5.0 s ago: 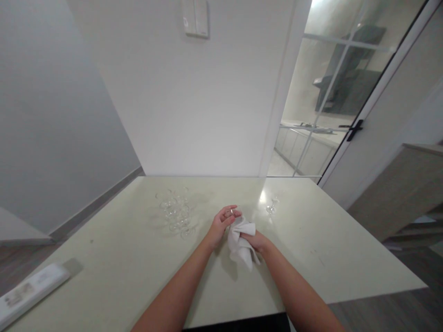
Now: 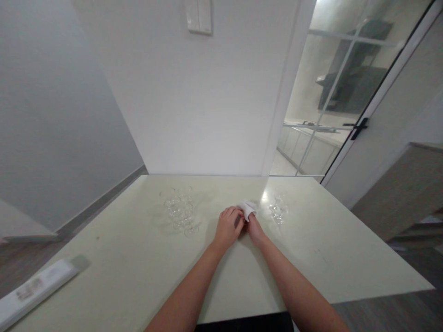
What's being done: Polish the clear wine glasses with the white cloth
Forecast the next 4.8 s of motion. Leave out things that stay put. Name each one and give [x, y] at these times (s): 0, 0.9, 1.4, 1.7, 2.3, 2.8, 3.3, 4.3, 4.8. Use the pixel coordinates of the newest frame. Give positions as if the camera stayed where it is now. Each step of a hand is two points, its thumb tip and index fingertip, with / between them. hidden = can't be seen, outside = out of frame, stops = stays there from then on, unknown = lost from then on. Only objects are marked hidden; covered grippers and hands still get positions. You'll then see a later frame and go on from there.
white cloth: [247, 209] [243, 225] [243, 225] [243, 225] [242, 225] [242, 231] stops
clear wine glass: hidden [195, 212] [199, 211] [206, 211] [202, 204] [236, 217] stops
left hand: [242, 222]/[244, 216] [208, 204]/[201, 200] [206, 204]/[202, 201] [213, 205]/[210, 201] [213, 204]/[194, 195] [228, 220]/[239, 206] [226, 210]/[227, 215] stops
right hand: [246, 211]/[237, 210] [248, 210]/[234, 216] [250, 208]/[237, 216] [249, 208]/[234, 214] [249, 209]/[238, 215] [241, 214]/[243, 206] [243, 214]/[243, 210] [235, 223]/[240, 212] [238, 221]/[241, 211]

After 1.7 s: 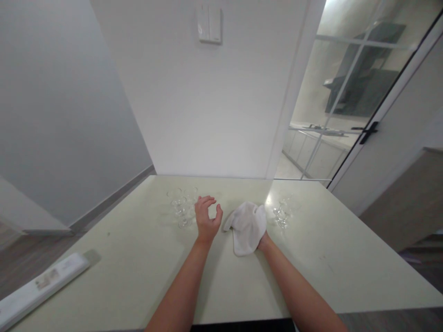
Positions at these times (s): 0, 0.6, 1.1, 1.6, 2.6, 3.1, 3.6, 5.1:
white cloth: [246, 227] [246, 227] [245, 233] [245, 232] [242, 232] [244, 232] [246, 232] [245, 240]
clear wine glass: [210, 211] [207, 204] [240, 219] [241, 220] [240, 220] [241, 219] [243, 221] [241, 227]
left hand: [218, 206]/[215, 202] [217, 205]/[199, 196] [232, 222]/[243, 208] [230, 211]/[231, 217] [230, 207]/[232, 215] [231, 208]/[233, 216] [235, 214]/[235, 220] [227, 207]/[227, 220]
right hand: [253, 210]/[238, 216] [253, 211]/[242, 216] [245, 216]/[247, 208] [247, 216]/[247, 212] [239, 224]/[244, 214] [241, 223]/[245, 213] [251, 213]/[248, 216] [241, 228]/[239, 225]

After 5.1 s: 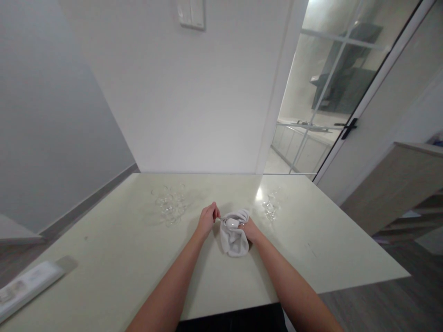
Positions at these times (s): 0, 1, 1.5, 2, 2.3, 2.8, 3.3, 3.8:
white cloth: [235, 235] [236, 236] [235, 233] [239, 226] [234, 229] [235, 238] [233, 235] [233, 233]
clear wine glass: [231, 222] [232, 220] [230, 217] [249, 207] [242, 206] [234, 214] [234, 210] [233, 210]
left hand: [217, 203]/[217, 217] [210, 202]/[216, 218] [208, 200]/[216, 215] [236, 213]/[237, 220] [231, 211]/[229, 208] [228, 211]/[232, 207] [232, 213]/[231, 203] [232, 214]/[230, 204]
right hand: [231, 224]/[229, 221] [232, 222]/[231, 220] [235, 214]/[229, 219] [243, 207]/[242, 206] [234, 215]/[235, 210] [229, 226]/[229, 225] [227, 225]/[227, 216] [228, 224]/[228, 216]

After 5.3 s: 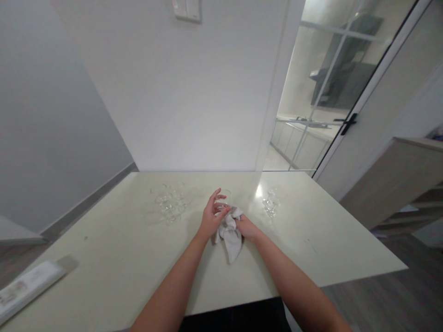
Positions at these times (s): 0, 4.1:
clear wine glass: [224, 201] [274, 215]
left hand: [229, 209]/[220, 190] [195, 203]/[182, 205]

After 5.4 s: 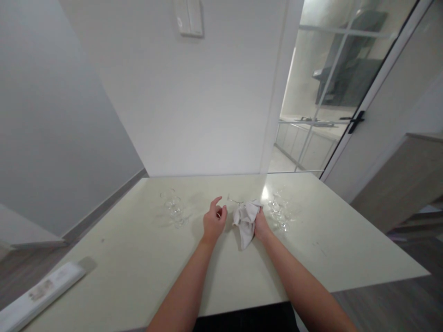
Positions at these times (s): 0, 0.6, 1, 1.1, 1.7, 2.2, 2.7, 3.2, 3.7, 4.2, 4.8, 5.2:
white cloth: [246, 223] [244, 226] [242, 223] [244, 226] [243, 226] [243, 226] [244, 226] [243, 227] [240, 225] [239, 230] stops
clear wine glass: [234, 208] [236, 213] [239, 211] [239, 215] [236, 216] [236, 217] [238, 216] [237, 219] stops
left hand: [226, 209]/[222, 197] [229, 207]/[229, 209] [230, 208]/[229, 208] [232, 210]/[231, 206] [227, 206]/[227, 213] [224, 205]/[226, 214] [228, 211]/[231, 212] [228, 209]/[229, 206] [220, 203]/[223, 212] stops
right hand: [248, 207]/[247, 203] [249, 206]/[243, 209] [245, 209]/[245, 204] [248, 207]/[244, 207] [242, 211]/[243, 207] [237, 217]/[241, 209] [246, 209]/[246, 207] [242, 210]/[243, 208] [247, 207]/[244, 206] [238, 222]/[237, 217] [247, 223]/[241, 214] [245, 224]/[237, 219]

